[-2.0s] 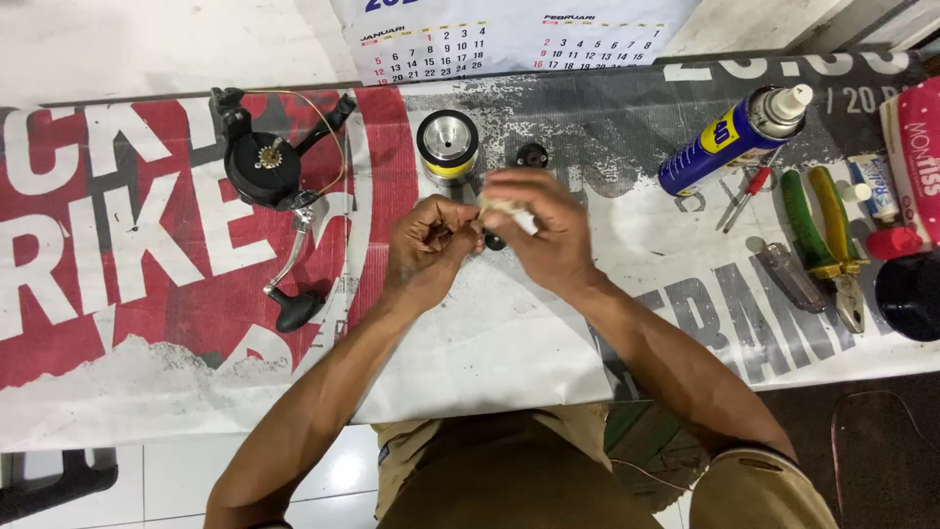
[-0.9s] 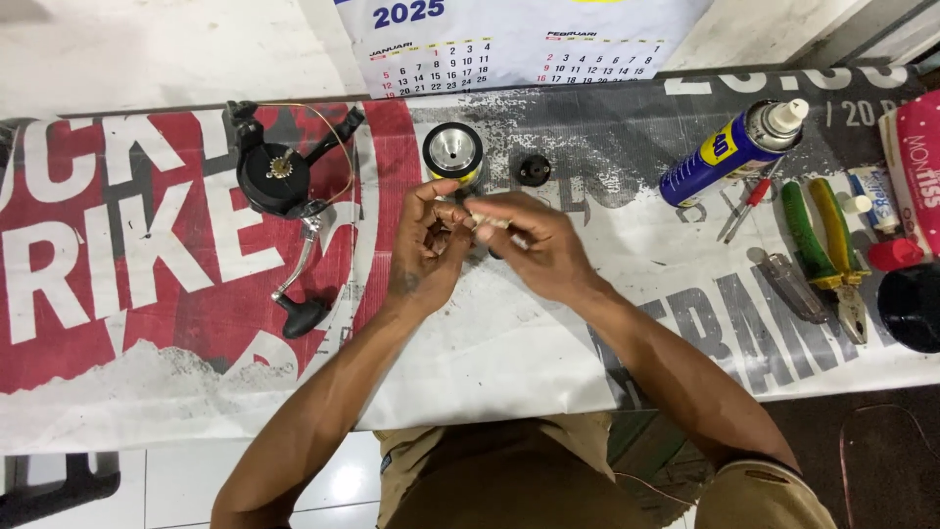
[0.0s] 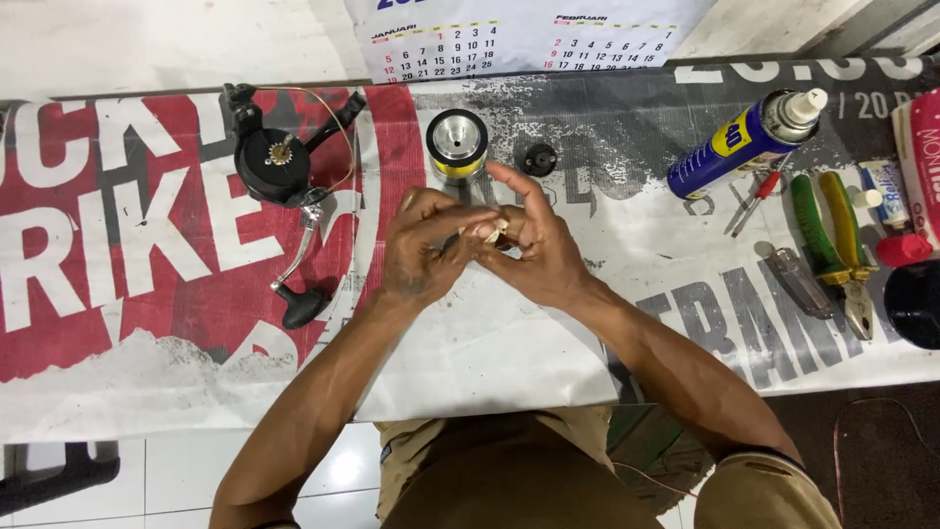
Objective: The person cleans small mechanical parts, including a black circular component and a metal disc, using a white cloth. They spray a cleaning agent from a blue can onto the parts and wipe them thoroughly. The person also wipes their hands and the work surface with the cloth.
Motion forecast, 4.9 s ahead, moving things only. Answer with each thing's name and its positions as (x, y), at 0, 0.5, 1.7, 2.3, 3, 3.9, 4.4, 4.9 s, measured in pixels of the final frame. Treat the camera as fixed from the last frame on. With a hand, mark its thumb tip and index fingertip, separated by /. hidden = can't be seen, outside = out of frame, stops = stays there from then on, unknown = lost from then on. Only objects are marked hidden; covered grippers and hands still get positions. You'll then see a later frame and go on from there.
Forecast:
small white cloth: (495, 229) (485, 200) (467, 210) (479, 209) (475, 211) (477, 215) (473, 204) (479, 191)
black washer: hidden (501, 213) hidden (496, 212) (494, 201) (496, 212) (527, 187) (514, 195)
left hand: (473, 205)/(481, 188) (469, 212)/(471, 188) (474, 207)/(487, 211) (481, 213)/(492, 218) (470, 205)/(482, 217) (483, 235)/(486, 207) (472, 207)/(481, 205) (477, 207)/(498, 203)
right hand: (477, 254)/(494, 167) (497, 230)/(557, 127) (494, 223)/(487, 188) (495, 224)/(504, 191) (494, 214)/(500, 183) (489, 226)/(502, 197) (525, 195)/(539, 191) (493, 220)/(488, 203)

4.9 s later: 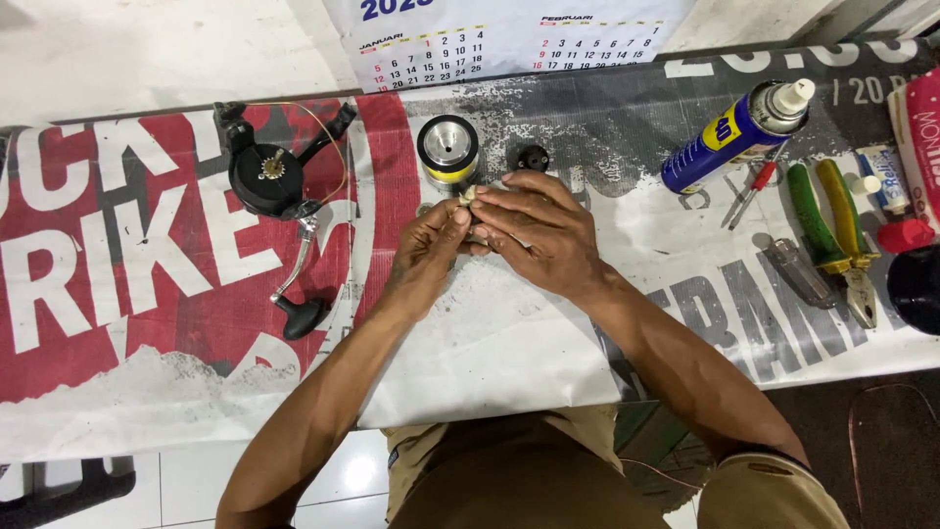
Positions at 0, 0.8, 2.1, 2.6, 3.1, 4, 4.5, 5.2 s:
small white cloth: (468, 195) (465, 204) (465, 207) (479, 216) (469, 215) (460, 207) (471, 216) (459, 206)
black washer: (503, 198) (482, 215) (479, 212) (503, 191) (483, 212) (479, 212) (483, 218) (471, 217)
left hand: (467, 211)/(488, 206) (469, 216)/(480, 215) (461, 209)/(471, 186) (475, 217)/(483, 202) (467, 215)/(476, 204) (460, 209)/(469, 190) (468, 219)/(478, 208) (457, 207)/(469, 200)
right hand: (483, 224)/(476, 207) (479, 224)/(483, 195) (493, 207)/(485, 184) (508, 190)/(509, 187) (492, 209)/(484, 190) (488, 219)/(484, 205) (488, 214)/(487, 197) (486, 224)/(480, 198)

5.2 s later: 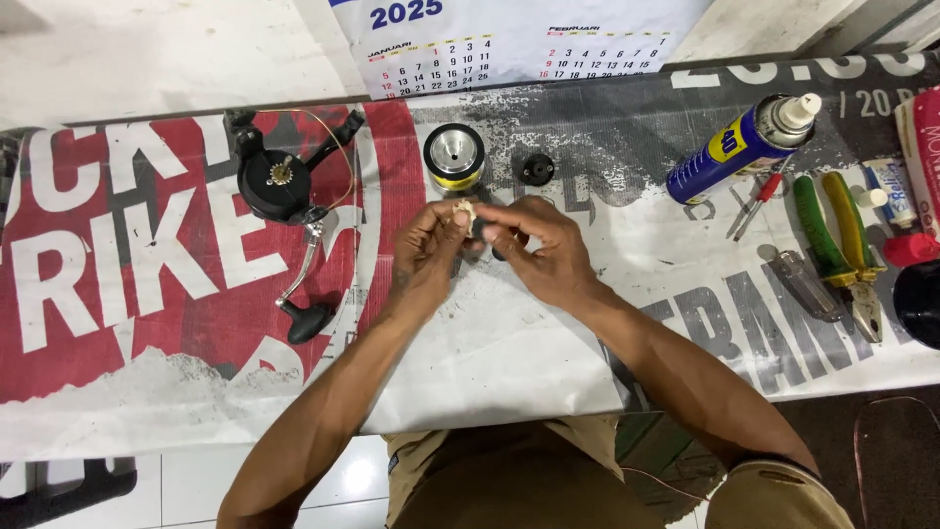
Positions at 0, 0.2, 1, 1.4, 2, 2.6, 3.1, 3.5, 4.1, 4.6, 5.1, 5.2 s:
small white cloth: (466, 215) (472, 222) (466, 211) (464, 215) (398, 183) (385, 183) (386, 182) (388, 182) (401, 193) (415, 221) (408, 226) (405, 222)
black washer: (477, 225) (480, 224) (492, 221) (478, 227) (503, 198) (467, 205) (434, 220) (425, 225) (495, 185) (525, 181) (519, 186) (517, 188)
left hand: (464, 216)/(475, 208) (474, 222)/(485, 215) (461, 209)/(473, 199) (464, 217)/(481, 215) (382, 183)/(399, 183) (370, 180)/(383, 184) (369, 178)/(382, 183) (372, 180)/(385, 186) (385, 183)/(392, 172) (432, 225)/(429, 183) (429, 230)/(429, 218) (429, 231)/(427, 214)
right hand: (491, 232)/(486, 207) (487, 228)/(486, 207) (501, 218)/(506, 206) (483, 233)/(481, 200) (503, 201)/(512, 186) (474, 206)/(477, 204) (443, 218)/(444, 221) (432, 221)/(431, 219) (507, 182)/(497, 171) (532, 177)/(523, 167) (529, 181)/(520, 172) (528, 184)/(521, 171)

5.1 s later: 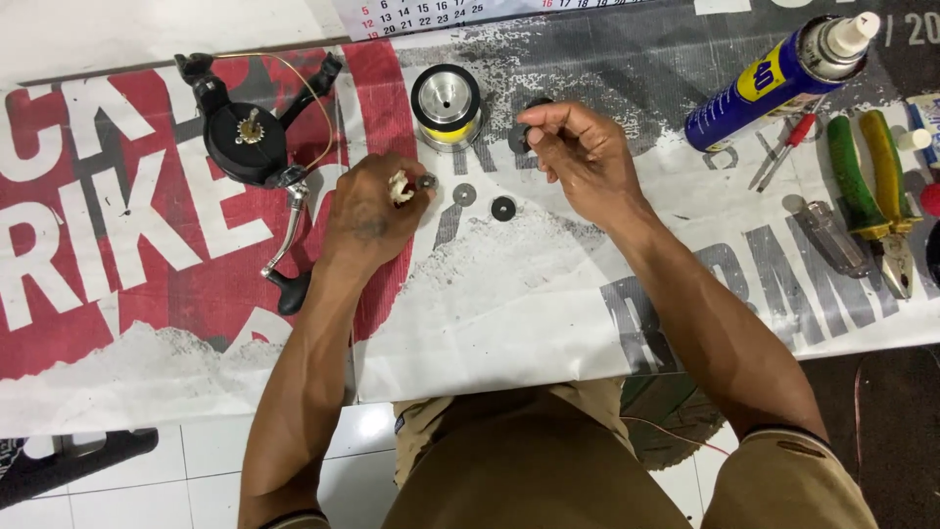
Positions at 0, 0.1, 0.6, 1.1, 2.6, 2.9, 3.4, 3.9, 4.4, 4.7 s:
small white cloth: (399, 187) (397, 183) (399, 188) (418, 242) (420, 195) (424, 200) (416, 201) (419, 257) stops
black washer: (521, 138) (519, 141) (515, 144) (506, 154) hidden hidden (498, 166) (490, 184) stops
slotted silver metal disc: (427, 182) (425, 182) (428, 177) (462, 194) (474, 182) (483, 182) (473, 175) (464, 191) (478, 201) (479, 201)
left hand: (423, 191)/(422, 178) (423, 192)/(421, 173) (424, 185)/(425, 183) (444, 193)/(444, 211) (486, 198)/(467, 192) (489, 197)/(475, 188) (477, 184)/(464, 178) (443, 194)/(448, 211) (449, 197)/(455, 217) (449, 205)/(454, 218)
right hand: (533, 133)/(523, 122) (532, 136)/(524, 120) (527, 138)/(520, 124) (522, 153)/(517, 138) (491, 182)/(484, 173) (496, 175)/(492, 168) (500, 167)/(499, 162) (505, 180)/(504, 171) (497, 176)/(510, 201) (497, 193)/(501, 187)

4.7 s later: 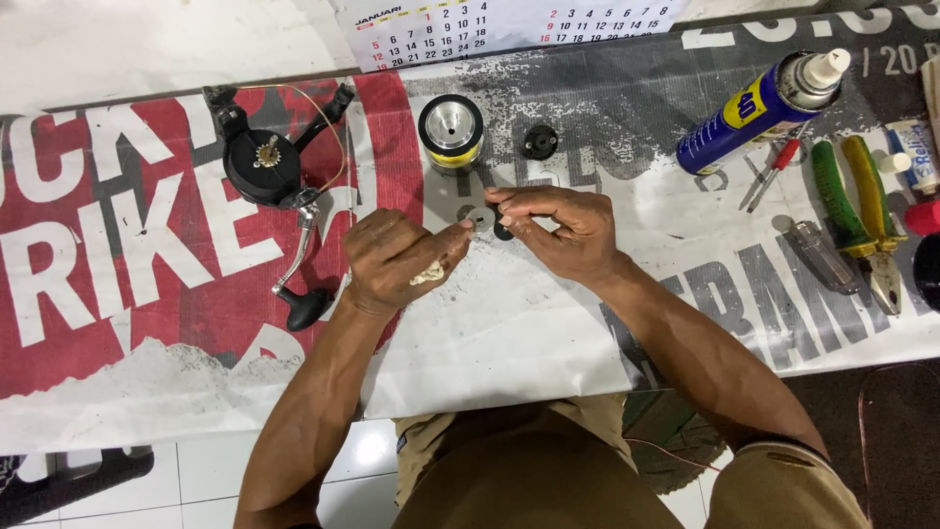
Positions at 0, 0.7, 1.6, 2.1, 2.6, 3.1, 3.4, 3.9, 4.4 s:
small white cloth: (427, 273) (427, 227) (406, 207) (399, 203) (396, 201) (416, 208) (437, 197) (445, 209) (467, 210)
black washer: (495, 209) (485, 202) (440, 201) (431, 198) stops
grey metal washer: (464, 213) (464, 213) (464, 213) (464, 213) (464, 213) (470, 220) (491, 200) (505, 188) hidden
left hand: (452, 224)/(457, 236) (481, 212)/(476, 207) (424, 205)/(424, 200) (416, 204)/(414, 203) (416, 205)/(416, 197) (436, 207)/(446, 191) (432, 196)/(469, 186) (455, 196)/(472, 188) (466, 214)/(469, 161)
right hand: (497, 213)/(501, 208) (495, 206)/(496, 193) (504, 178)/(511, 154) (504, 178)/(507, 158) (480, 228)/(467, 203) (474, 224)/(474, 217) (488, 200)/(473, 192) (495, 199)/(482, 185) (488, 210)/(464, 189)

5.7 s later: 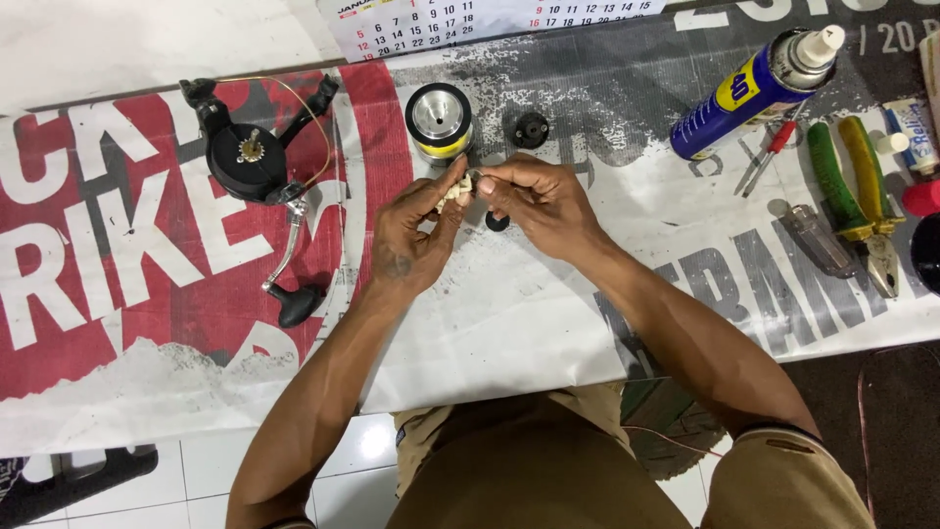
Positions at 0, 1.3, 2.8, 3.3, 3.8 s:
small white cloth: (454, 194) hidden (384, 188) (411, 215) (428, 223)
black washer: (421, 193) (421, 193) hidden (469, 202) (474, 224)
left hand: (463, 195)/(461, 155) (382, 160)/(397, 158) (401, 182)/(415, 175) (460, 215)/(469, 190) (483, 233)/(477, 195)
right hand: (485, 186)/(476, 176) (447, 203)/(442, 194) (423, 247)/(420, 233) (482, 205)/(481, 201) (486, 213)/(472, 210)

